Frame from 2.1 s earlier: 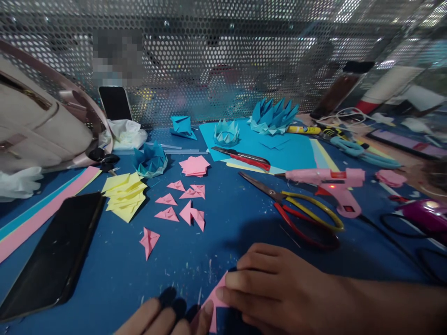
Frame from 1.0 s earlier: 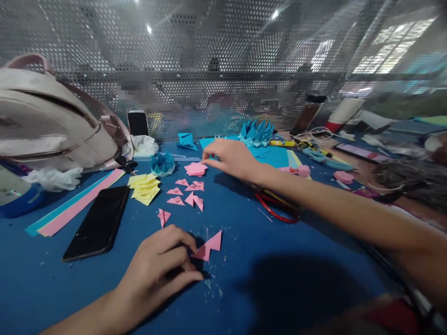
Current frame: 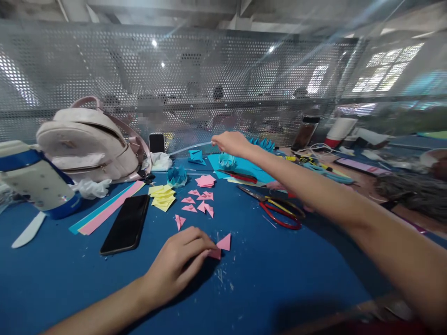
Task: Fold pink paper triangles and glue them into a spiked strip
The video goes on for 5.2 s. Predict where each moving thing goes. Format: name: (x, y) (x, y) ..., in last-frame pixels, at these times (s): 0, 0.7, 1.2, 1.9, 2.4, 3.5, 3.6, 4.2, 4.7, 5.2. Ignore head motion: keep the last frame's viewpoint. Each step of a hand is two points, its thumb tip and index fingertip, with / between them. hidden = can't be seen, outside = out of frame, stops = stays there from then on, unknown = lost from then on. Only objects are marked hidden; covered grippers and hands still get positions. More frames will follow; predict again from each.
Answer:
long translucent glue stick: (191, 147) (242, 213) (221, 202) (216, 193) (210, 185) (222, 196) (222, 196) (216, 202) (218, 200) (220, 202)
red and yellow handled scissors: (271, 205) (271, 205) (270, 206) (274, 224) (283, 216) (259, 219) (259, 218) (260, 221) (260, 224) (266, 221)
left hand: (206, 250)/(222, 251) (230, 218)/(219, 223) (200, 220)/(207, 224) (198, 211)/(204, 212) (198, 201)/(206, 202) (213, 210)/(222, 212) (212, 209)/(221, 210) (206, 192)/(219, 205) (216, 204)/(218, 210) (223, 207)/(216, 224)
right hand: (216, 148)/(215, 145) (267, 211)/(263, 218) (280, 210)/(277, 208) (295, 243)/(296, 234) (295, 244)/(290, 237) (252, 217)/(263, 235) (249, 218)/(261, 234) (246, 224)/(263, 233) (248, 225)/(264, 229) (256, 223)/(276, 236)

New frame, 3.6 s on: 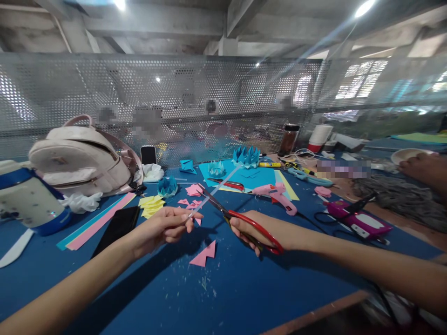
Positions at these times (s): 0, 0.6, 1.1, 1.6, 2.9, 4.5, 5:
long translucent glue stick: (203, 204) (197, 210) (199, 207) (200, 209) (192, 213) hidden (291, 184)
red and yellow handled scissors: (241, 223) (243, 226) (243, 228) (247, 225) (243, 226) (253, 227) (253, 227)
left hand: (193, 216)/(202, 216) (187, 200)/(201, 212) (195, 211)/(200, 217) (202, 214)/(197, 231) (200, 212)/(203, 217) (204, 228)/(211, 229) (203, 249)/(224, 254)
right hand: (224, 223)/(239, 237) (223, 229)/(242, 236) (225, 229)/(243, 233) (231, 227)/(251, 239) (228, 222)/(246, 234) unknown

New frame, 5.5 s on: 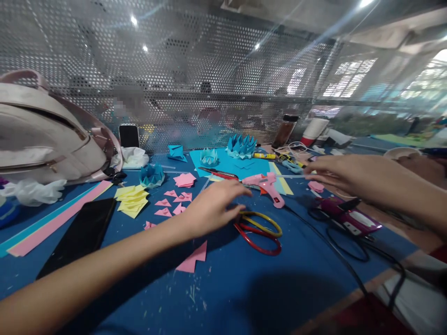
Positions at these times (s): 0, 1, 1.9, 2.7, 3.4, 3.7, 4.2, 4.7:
pink folded paper triangle strip: (192, 258) (192, 258) (192, 258) (192, 258) (192, 258) (192, 258) (192, 258) (211, 254)
long translucent glue stick: (299, 177) (302, 173) (306, 177) (298, 183) (310, 152) (334, 172) (321, 162) (321, 155)
pink hot glue gun: (265, 183) (259, 166) (250, 175) (241, 178) (242, 172) (252, 177) (263, 170) (259, 168)
left hand: (245, 208)/(257, 203) (279, 187)/(292, 182) (272, 201)/(287, 192) (258, 206)/(280, 196) (271, 196)/(287, 184) (275, 208)/(291, 220) (215, 213)/(225, 219) (211, 249)/(208, 253)

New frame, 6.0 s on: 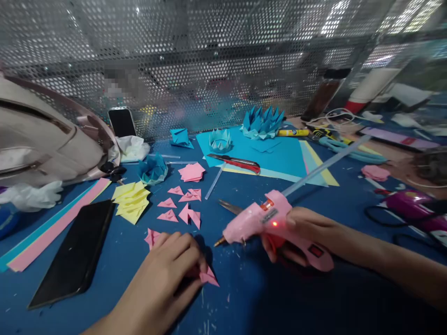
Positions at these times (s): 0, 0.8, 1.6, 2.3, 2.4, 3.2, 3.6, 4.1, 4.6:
pink folded paper triangle strip: (206, 274) (208, 275) (208, 277) (207, 276) (208, 276) (206, 271) (201, 279) (195, 298) (191, 310)
long translucent glue stick: hidden (307, 183) (304, 183) (310, 183) (311, 183) (350, 143) (410, 131) (425, 173) (429, 176)
pink hot glue gun: hidden (255, 242) (254, 243) (258, 249) (259, 249) (285, 187) (313, 181) (310, 188) (313, 191)
left hand: (199, 270)/(207, 277) (200, 274)/(206, 279) (197, 275)/(204, 282) (197, 275)/(205, 280) (198, 275)/(206, 280) (199, 265)/(203, 272) (197, 269)/(197, 275) (194, 283)/(192, 287) (192, 292)/(189, 294)

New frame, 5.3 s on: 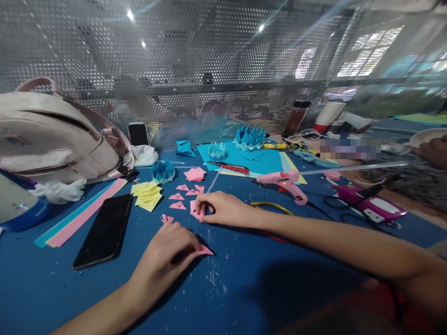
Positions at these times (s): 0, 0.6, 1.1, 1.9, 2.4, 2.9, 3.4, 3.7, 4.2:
pink folded paper triangle strip: (202, 250) (202, 243) (203, 243) (196, 246) (199, 240) (199, 235) (197, 230) stops
small pink folded paper triangle: (198, 213) (218, 231) (216, 239) (215, 238) (215, 237) (215, 235) (211, 231) stops
left hand: (202, 251)/(202, 253) (201, 244)/(199, 247) (201, 242)/(202, 244) (205, 248)/(201, 242) (206, 245)/(203, 245) (207, 237)/(201, 241) (200, 226)/(201, 231) stops
right hand: (201, 218)/(196, 214) (220, 232)/(219, 231) (219, 242)/(215, 239) (218, 240)/(216, 238) (216, 239)/(220, 240) (214, 238)/(221, 238) (214, 233)/(214, 236) (214, 235)/(216, 235) (210, 239)/(215, 238)

